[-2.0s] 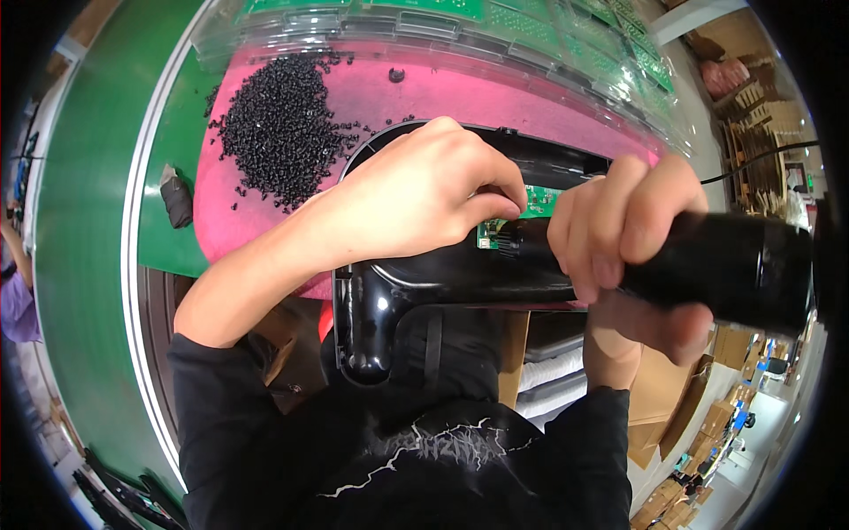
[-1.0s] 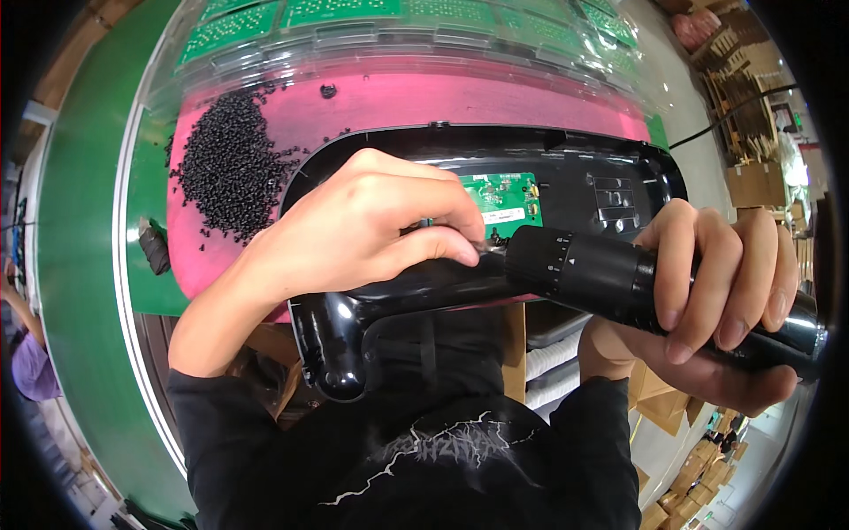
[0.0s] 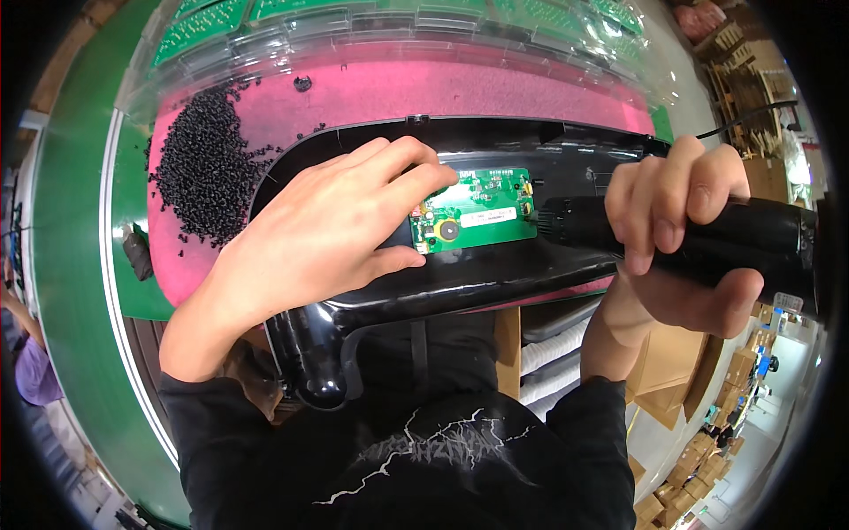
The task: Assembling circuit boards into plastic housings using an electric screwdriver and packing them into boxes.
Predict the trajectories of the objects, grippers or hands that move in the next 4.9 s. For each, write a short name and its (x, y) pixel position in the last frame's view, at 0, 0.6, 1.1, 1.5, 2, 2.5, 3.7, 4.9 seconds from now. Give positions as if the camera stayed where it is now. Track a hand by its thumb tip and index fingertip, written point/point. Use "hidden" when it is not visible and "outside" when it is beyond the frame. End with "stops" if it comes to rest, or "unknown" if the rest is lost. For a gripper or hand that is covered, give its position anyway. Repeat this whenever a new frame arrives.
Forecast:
black electric screwdriver: (670, 232) (674, 185) (629, 94) (578, 81) stops
black plastic housing: (475, 220) (475, 220) (490, 228) (509, 226) (513, 216) (518, 184) (76, 367) (76, 367)
green circuit board: (474, 211) (474, 211) (474, 211) (480, 218) (480, 217) (381, 284) (82, 379) (82, 379)
black plastic housing: hidden hidden hidden hidden hidden hidden (653, 364) (498, 213)
left hand: (403, 257)/(446, 181) (409, 253)/(441, 183) (373, 133)/(371, 95) (380, 148)/(362, 123) (384, 153)/(366, 129) (150, 303)/(144, 275) (490, 439)/(519, 347) (307, 309)/(329, 303)
right hand: (753, 325)/(703, 205) (720, 278)/(665, 186) (706, 103)/(686, 99) outside outside (604, 312)/(627, 312) (724, 354)/(713, 332) (661, 27)/(660, 3)

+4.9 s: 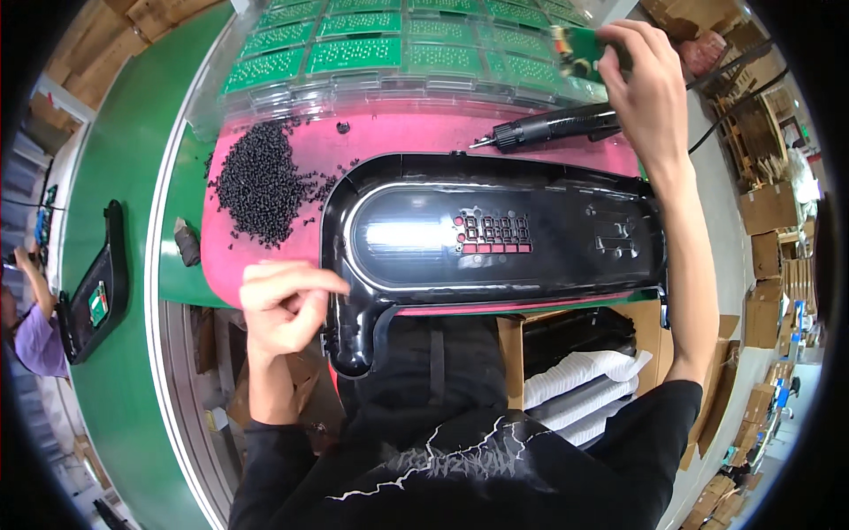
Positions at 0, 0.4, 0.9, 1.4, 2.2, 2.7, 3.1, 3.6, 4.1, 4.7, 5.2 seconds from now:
black electric screwdriver: (557, 125) (557, 125) (557, 125) (557, 125) (557, 125) (557, 125) (557, 125) (564, 85) (596, 92) (636, 189) (596, 210)
green circuit board: (588, 53) (549, 126) (502, 263) (490, 209) stops
small black screw: hidden hidden hidden hidden hidden hidden hidden hidden hidden (460, 175) (456, 192)
left hand: (321, 286)/(340, 280) (442, 154)/(498, 64) (435, 273)/(471, 205) (435, 244)/(444, 176) (436, 245)/(442, 181) (434, 298)/(522, 271) (122, 433)/(116, 433) (322, 168)/(327, 146) (327, 132)/(332, 123) (442, 190)/(453, 166) (441, 207)/(450, 187)
right hand: (615, 49)/(611, 28) (587, 114)/(611, 49) (570, 258)/(563, 250) (538, 247)/(546, 192) (539, 241)/(542, 188) (562, 212)/(568, 153) (639, 134)/(661, 96) (629, 62)/(660, 56) (676, 72)/(641, 33) (779, 260)/(776, 201) (719, 312)/(744, 238)

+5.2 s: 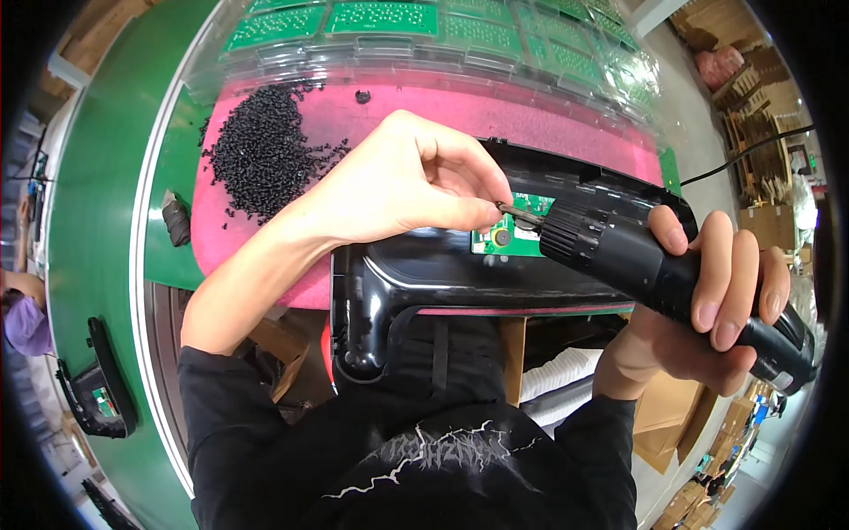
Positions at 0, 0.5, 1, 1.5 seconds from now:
black electric screwdriver: (663, 276) (672, 255) (669, 212) (646, 184)
small black screw: (500, 205) (534, 203) hidden hidden
left hand: (483, 220)/(493, 198) (472, 223)/(486, 210) (463, 213)/(477, 201) (459, 220)/(473, 207)
right hand: (738, 382)/(767, 316) (748, 359)/(770, 304) (691, 223)/(697, 174) (666, 191)/(655, 147)

